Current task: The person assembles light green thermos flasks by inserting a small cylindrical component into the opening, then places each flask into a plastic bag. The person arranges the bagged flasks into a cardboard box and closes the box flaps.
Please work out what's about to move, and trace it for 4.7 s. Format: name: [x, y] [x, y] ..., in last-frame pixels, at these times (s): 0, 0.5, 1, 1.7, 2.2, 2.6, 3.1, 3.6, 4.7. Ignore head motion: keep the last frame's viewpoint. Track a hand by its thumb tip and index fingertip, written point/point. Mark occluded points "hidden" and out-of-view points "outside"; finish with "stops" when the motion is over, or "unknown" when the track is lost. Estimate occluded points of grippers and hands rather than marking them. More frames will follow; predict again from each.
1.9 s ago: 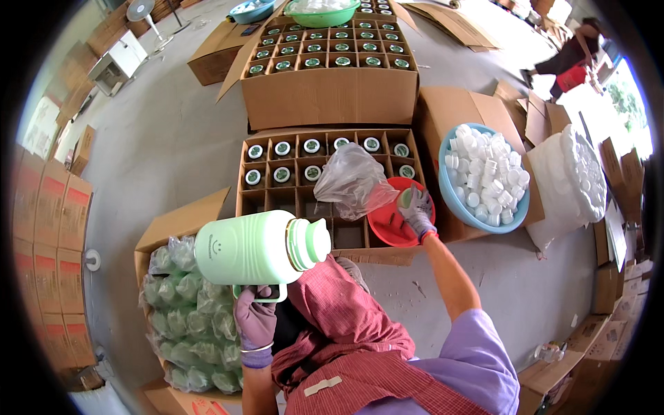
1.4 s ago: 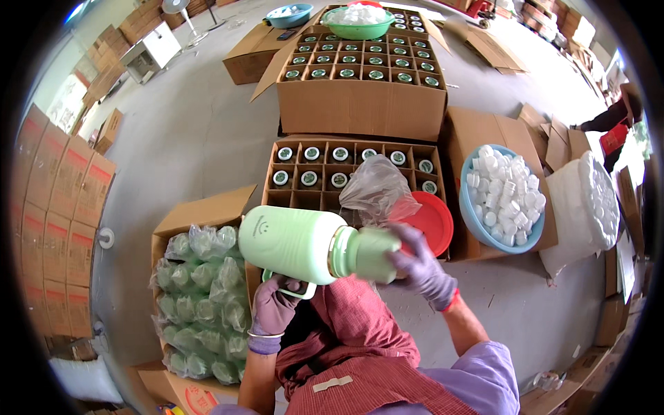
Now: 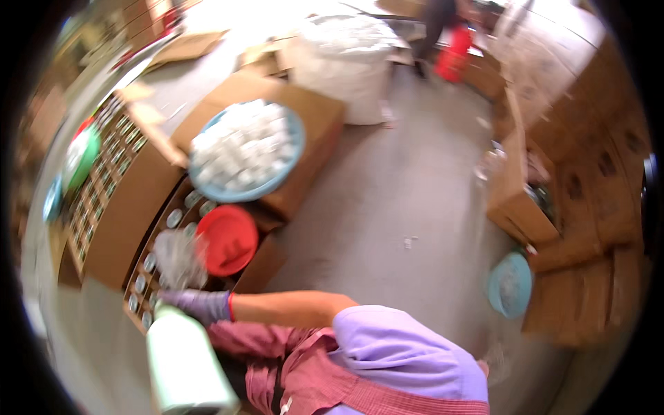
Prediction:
light green thermos flask: [187, 365] [254, 378] [254, 378] [253, 375] [256, 380] outside outside outside hidden
light green cup lid: [166, 310] [207, 371] [207, 371] hidden hidden hidden hidden hidden hidden
clear plastic bag: [181, 258] [181, 258] [163, 301] [244, 361] [256, 367] outside outside outside hidden
large cardboard packing box: outside outside outside outside outside outside outside outside [186, 406]
left hand: [197, 370]/[180, 363] outside/[244, 414] [164, 323]/[145, 321] [271, 407]/[273, 399] [258, 401]/[257, 396] outside outside outside [215, 397]/[206, 392]
right hand: [160, 292]/[164, 314] [207, 252]/[196, 227] [148, 310]/[149, 303] [282, 346]/[271, 349] [311, 350]/[304, 349] [196, 391]/[190, 395] [231, 289]/[230, 285] [243, 314]/[231, 303] [227, 295]/[225, 290]

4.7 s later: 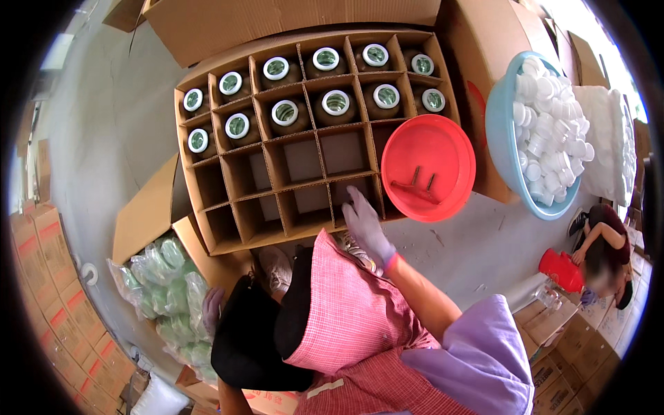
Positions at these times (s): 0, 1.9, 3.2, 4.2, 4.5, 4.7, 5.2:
large cardboard packing box: [176, 285] [218, 269] [151, 263] [152, 256] [164, 254] [145, 279] [145, 267]
left hand: [228, 303]/[220, 290] [277, 349]/[269, 349] [210, 363]/[206, 354] [188, 335]/[179, 330] [206, 348]/[192, 339] [202, 346]/[193, 343] [182, 341]/[178, 347]
right hand: [348, 203]/[348, 193] [226, 246]/[225, 234] [118, 180]/[119, 172] [142, 178]/[150, 163] [136, 160]/[151, 150] [52, 174]/[71, 192] [120, 259]/[107, 243]

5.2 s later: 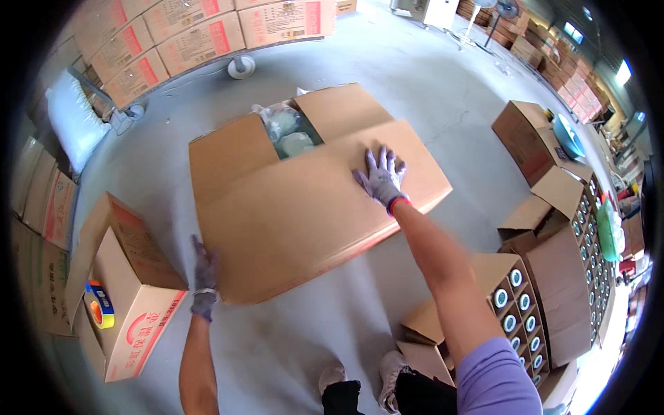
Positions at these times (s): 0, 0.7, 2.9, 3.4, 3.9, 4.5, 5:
large cardboard packing box: [309, 192] [314, 214] [338, 224] [342, 229] [300, 203] [297, 205] [293, 208]
blue and orange tape dispenser: [99, 304] [99, 304] [99, 304] [99, 304] [99, 304] [109, 309] [223, 200]
left hand: [214, 250]/[195, 237] [247, 315]/[249, 310] [268, 262]/[250, 228] [277, 277]/[254, 245] [258, 233]/[243, 208] [107, 309]/[109, 318] [200, 209]/[208, 224]
right hand: [354, 172]/[369, 150] [437, 182]/[453, 181] outside outside/[481, 412] [412, 310]/[422, 280] [326, 196]/[320, 174] [317, 214]/[312, 189]

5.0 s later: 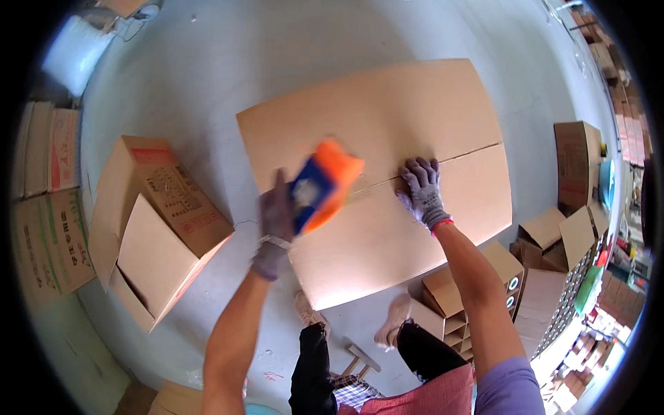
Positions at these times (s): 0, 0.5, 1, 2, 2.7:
large cardboard packing box: [379, 182] [408, 161] [393, 168] [367, 186] [383, 185]
blue and orange tape dispenser: [316, 189] [362, 197] [485, 147] [257, 232] [248, 293]
left hand: [274, 182]/[282, 196] [318, 189]/[320, 201] [461, 148]/[451, 144] [265, 237]/[261, 235] [263, 265]/[268, 260]
right hand: [400, 192]/[404, 169] [394, 175]/[372, 185] [482, 144]/[477, 148] [366, 185]/[402, 159] [514, 149]/[523, 148]

